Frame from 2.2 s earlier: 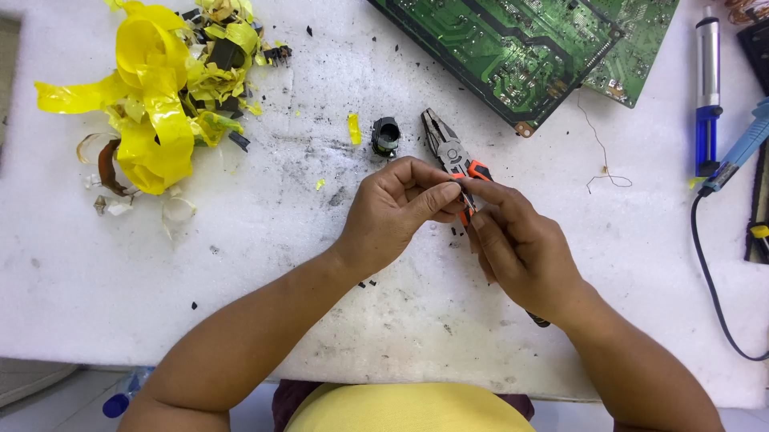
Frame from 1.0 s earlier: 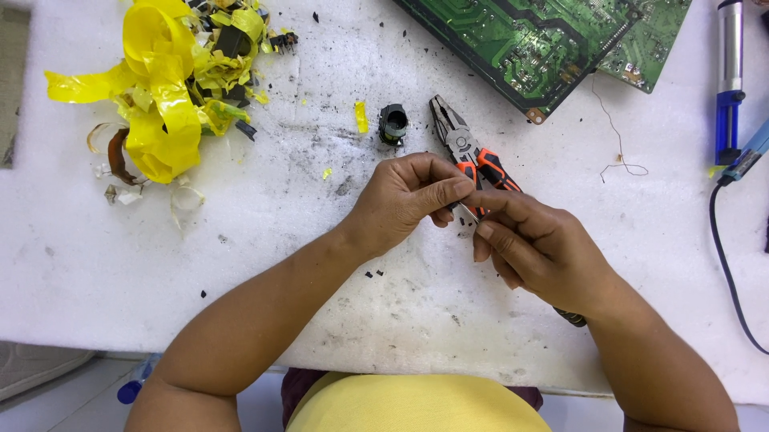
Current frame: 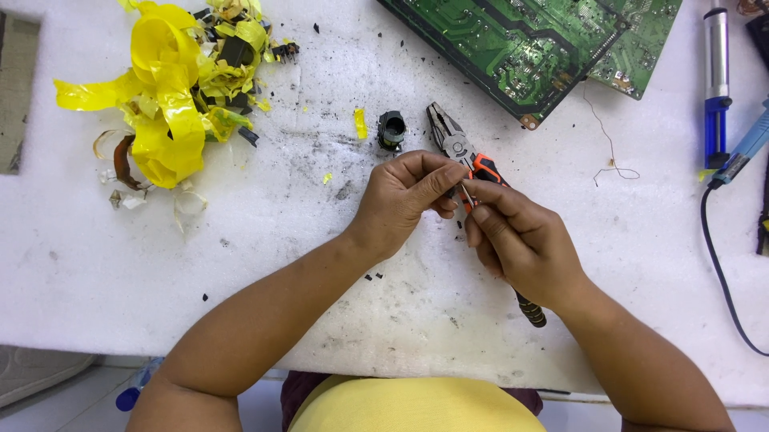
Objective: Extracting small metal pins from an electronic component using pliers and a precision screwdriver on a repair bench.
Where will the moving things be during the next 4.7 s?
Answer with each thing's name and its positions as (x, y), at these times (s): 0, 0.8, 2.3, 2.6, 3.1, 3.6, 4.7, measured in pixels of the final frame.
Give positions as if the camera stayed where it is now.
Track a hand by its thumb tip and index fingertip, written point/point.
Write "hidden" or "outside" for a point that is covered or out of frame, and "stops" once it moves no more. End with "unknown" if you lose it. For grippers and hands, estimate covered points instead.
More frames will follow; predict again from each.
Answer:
small copper-wound coil component: (460, 181) (464, 171) (469, 172) (470, 171) (468, 173) (470, 177) (463, 164)
black and yellow precision screwdriver: (501, 253) (503, 247) (508, 244) (511, 242) (514, 247) (515, 248) (506, 236)
left hand: (457, 168)/(462, 171) (452, 172)/(458, 163) (460, 181)/(469, 165) (456, 181)/(470, 166) (455, 182)/(468, 165) (460, 186)/(473, 164) (450, 170)/(462, 152)
right hand: (482, 214)/(458, 188) (489, 212)/(479, 163) (490, 206)/(479, 163) (496, 201)/(477, 161) (493, 209)/(480, 160) (496, 214)/(481, 167) (489, 200)/(473, 154)

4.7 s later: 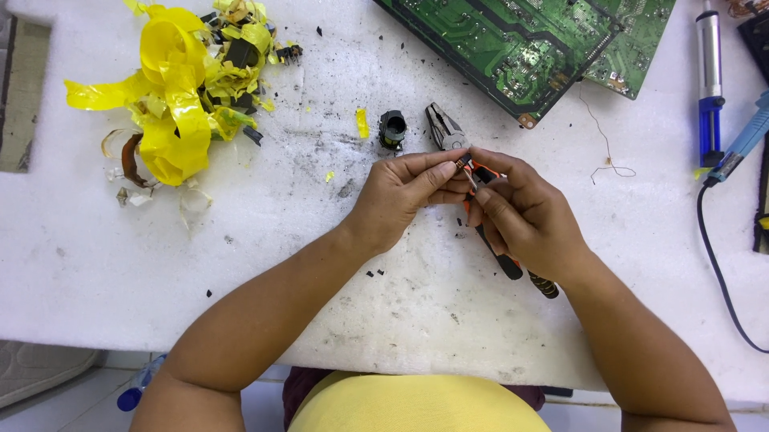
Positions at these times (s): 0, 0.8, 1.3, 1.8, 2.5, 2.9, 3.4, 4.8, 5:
small copper-wound coil component: (464, 162) (467, 166) (468, 165) (466, 165) (454, 148) (385, 87) (401, 137) (412, 125) (405, 122)
black and yellow precision screwdriver: (506, 232) (511, 229) (502, 236) (507, 238) (517, 176) (558, 160) stops
orange and black pliers: (473, 176) (473, 176) (473, 176) (473, 176) (473, 176) (473, 179) (482, 174) (486, 156) (477, 150)
black plastic bobbin: (392, 130) (392, 130) (392, 130) (392, 130) (392, 130) (392, 130) (392, 130) (406, 136) (406, 128)
left hand: (450, 168)/(462, 150) (452, 173)/(467, 155) (457, 177)/(469, 153) (453, 175)/(470, 155) (449, 171)/(448, 139) (382, 107)/(376, 77) (402, 148)/(404, 130) (404, 133)/(408, 117) (403, 135)/(396, 105)
right hand: (489, 196)/(473, 152) (500, 193)/(479, 161) (488, 199)/(475, 162) (495, 192)/(476, 165) (517, 170)/(515, 142) (467, 243)/(504, 187) (500, 226)/(504, 190) (536, 194)/(506, 184) (526, 206)/(504, 188)

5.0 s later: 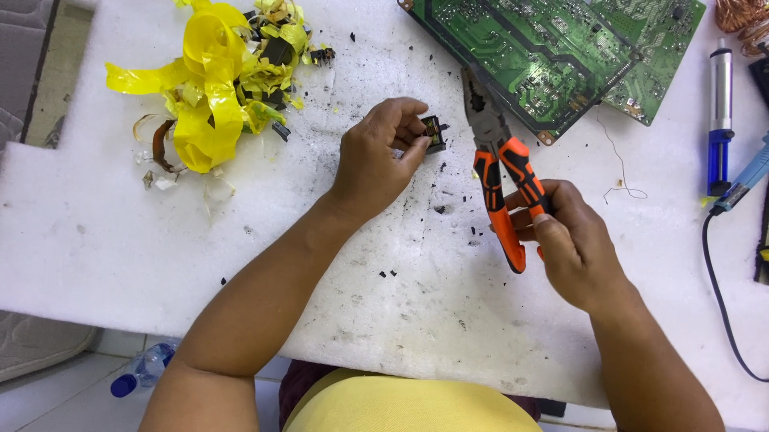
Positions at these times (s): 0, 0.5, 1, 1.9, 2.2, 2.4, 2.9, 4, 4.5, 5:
small copper-wound coil component: (430, 130) (426, 124) (454, 162) (413, 106) (432, 131) (438, 144) (437, 152) (443, 147) (440, 150) (444, 154)
orange and black pliers: (500, 161) (482, 170) (509, 166) (476, 177) (476, 177) (476, 177) (476, 177) (489, 200) (483, 200) (529, 201)
black plastic bobbin: (431, 134) (428, 136) (430, 126) (456, 119) (437, 158) (439, 163) (445, 165) (439, 167) stops
left hand: (427, 141)/(424, 112) (420, 133)/(418, 109) (440, 162)/(451, 157) (405, 117)/(410, 103) (420, 140)/(427, 124) (427, 153)/(437, 138) (432, 156)/(440, 144) (434, 159)/(444, 140) (430, 160)/(435, 144) (438, 163)/(436, 147)
right hand: (542, 218)/(521, 200) (531, 223)/(516, 197) (529, 218)/(537, 188) (440, 134)/(457, 104) (423, 171)/(434, 147) (421, 187)/(440, 143) (444, 182)/(438, 132) (494, 254)/(525, 196) (476, 257)/(511, 197) (504, 249)/(560, 179)

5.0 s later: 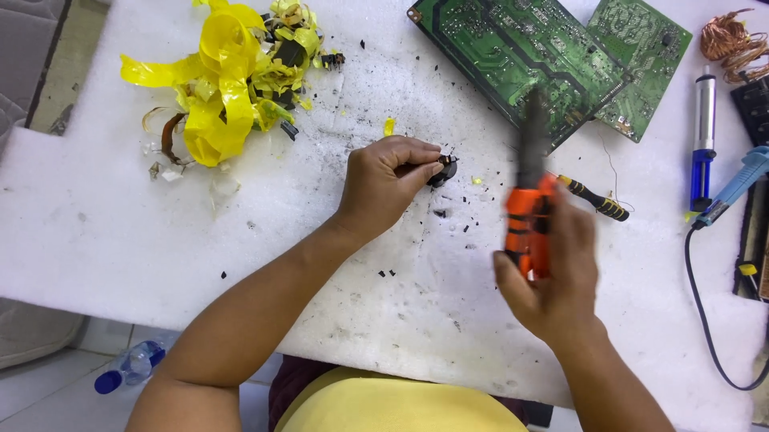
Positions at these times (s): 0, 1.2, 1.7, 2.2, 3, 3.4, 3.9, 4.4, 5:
small copper-wound coil component: (446, 160) (444, 160) (445, 160) (448, 157) (448, 157) (440, 159) (451, 152) (474, 195) (465, 204)
orange and black pliers: (529, 204) (482, 204) (479, 205) (614, 212) (654, 244) (481, 209) (500, 191) stops
left hand: (440, 168)/(439, 153) (437, 170)/(440, 153) (438, 165)/(442, 152) (436, 165)/(439, 156) (439, 163)/(440, 154) (438, 168)/(440, 147) (437, 156)/(443, 142) (463, 194)/(469, 183) (458, 203)/(460, 202)
right hand: (501, 253)/(557, 186) (475, 264)/(508, 193) (469, 263)/(506, 193) (542, 269)/(647, 201) (557, 272)/(652, 217) (473, 268)/(506, 191) (497, 233)/(517, 187) (489, 203)/(487, 187) (477, 212)/(466, 203)

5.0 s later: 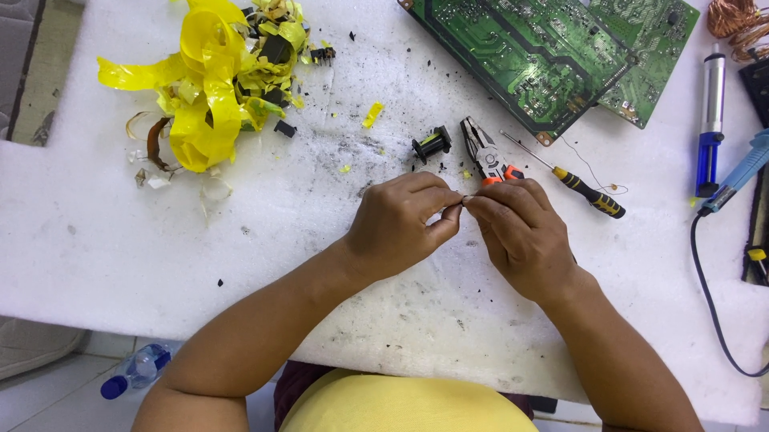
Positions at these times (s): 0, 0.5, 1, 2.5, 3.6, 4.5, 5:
small copper-wound coil component: (465, 200) (469, 196) (459, 210) (477, 195) (479, 196) (478, 190) (475, 191)
left hand: (458, 200)/(459, 200) (459, 201)/(464, 192) (448, 208)/(455, 205) (464, 208)/(469, 186) (467, 205)/(474, 188) (469, 206)/(470, 185) (465, 202)/(470, 179)
right hand: (478, 208)/(466, 200) (490, 201)/(482, 190) (470, 213)/(456, 207) (481, 204)/(475, 195) (491, 201)/(485, 199) (485, 203)/(477, 191) (487, 212)/(484, 192)

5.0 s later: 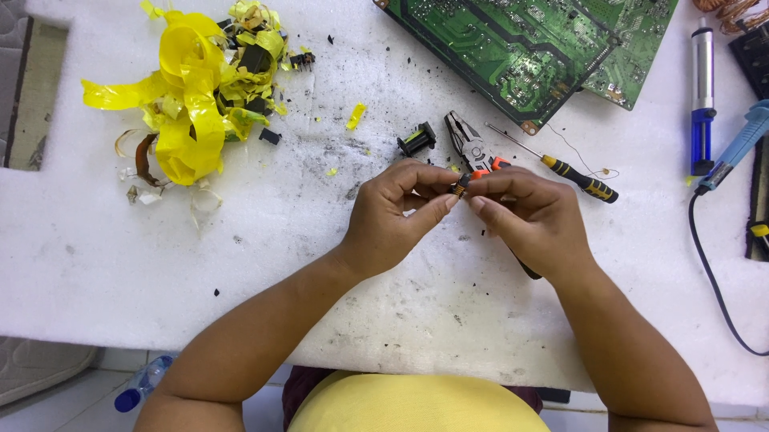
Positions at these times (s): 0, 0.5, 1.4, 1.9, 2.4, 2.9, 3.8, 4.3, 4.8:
small copper-wound coil component: (460, 186) (432, 160) (434, 166) (435, 168) (439, 178) (447, 188) stops
black and yellow precision screwdriver: (556, 164) (550, 164) (550, 169) (555, 164) (522, 248) (497, 254) (501, 255) (502, 250) (501, 256)
left hand: (450, 198)/(454, 175) (423, 178)/(436, 145) (428, 183)/(432, 156) (431, 184)/(433, 164) (436, 193)/(435, 173) (443, 197)/(444, 180) (440, 197)/(442, 177) (441, 190)/(446, 171) (440, 191)/(445, 171)
right hand: (473, 206)/(470, 186) (542, 171)/(547, 154) (505, 181)/(510, 172) (550, 157)/(546, 155) (500, 214)/(482, 199) (483, 231)/(462, 186) (482, 224)/(458, 192) (483, 218)/(459, 176) (479, 226)/(457, 185)

